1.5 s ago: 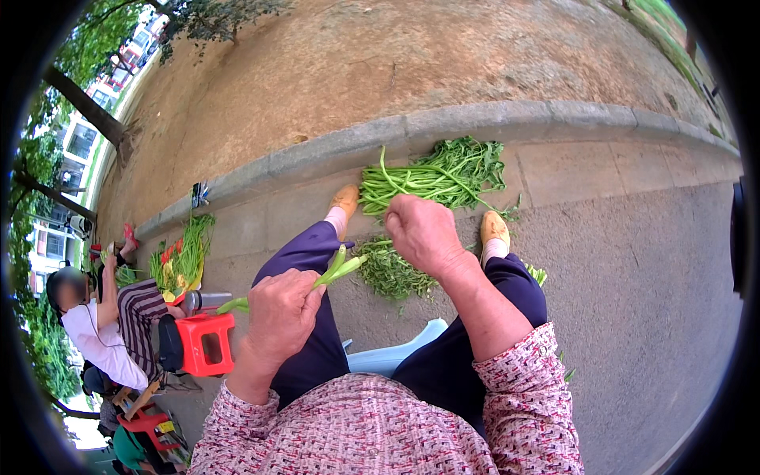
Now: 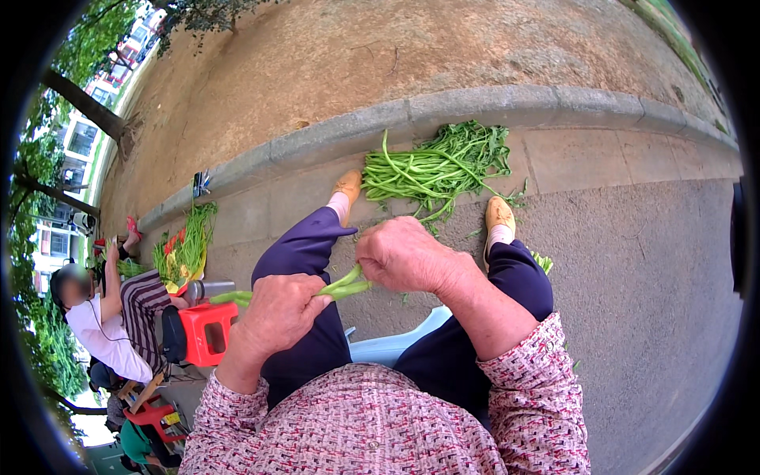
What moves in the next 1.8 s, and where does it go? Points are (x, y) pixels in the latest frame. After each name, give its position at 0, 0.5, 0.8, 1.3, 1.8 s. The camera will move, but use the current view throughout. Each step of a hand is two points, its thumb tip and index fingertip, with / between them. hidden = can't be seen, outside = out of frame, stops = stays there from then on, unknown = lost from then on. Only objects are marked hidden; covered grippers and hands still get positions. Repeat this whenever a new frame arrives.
bunch of green vegetable stems: (318, 292) (301, 253) (310, 249) (328, 248) (336, 249)
left hand: (326, 297)/(314, 296) (299, 263)/(304, 266) (308, 260)/(315, 259) (329, 258)/(338, 256) (336, 272)/(339, 247)
right hand: (375, 258)/(378, 256) (350, 236)/(349, 242) (346, 227)/(343, 236) (342, 234)/(342, 237) (349, 230)/(341, 219)

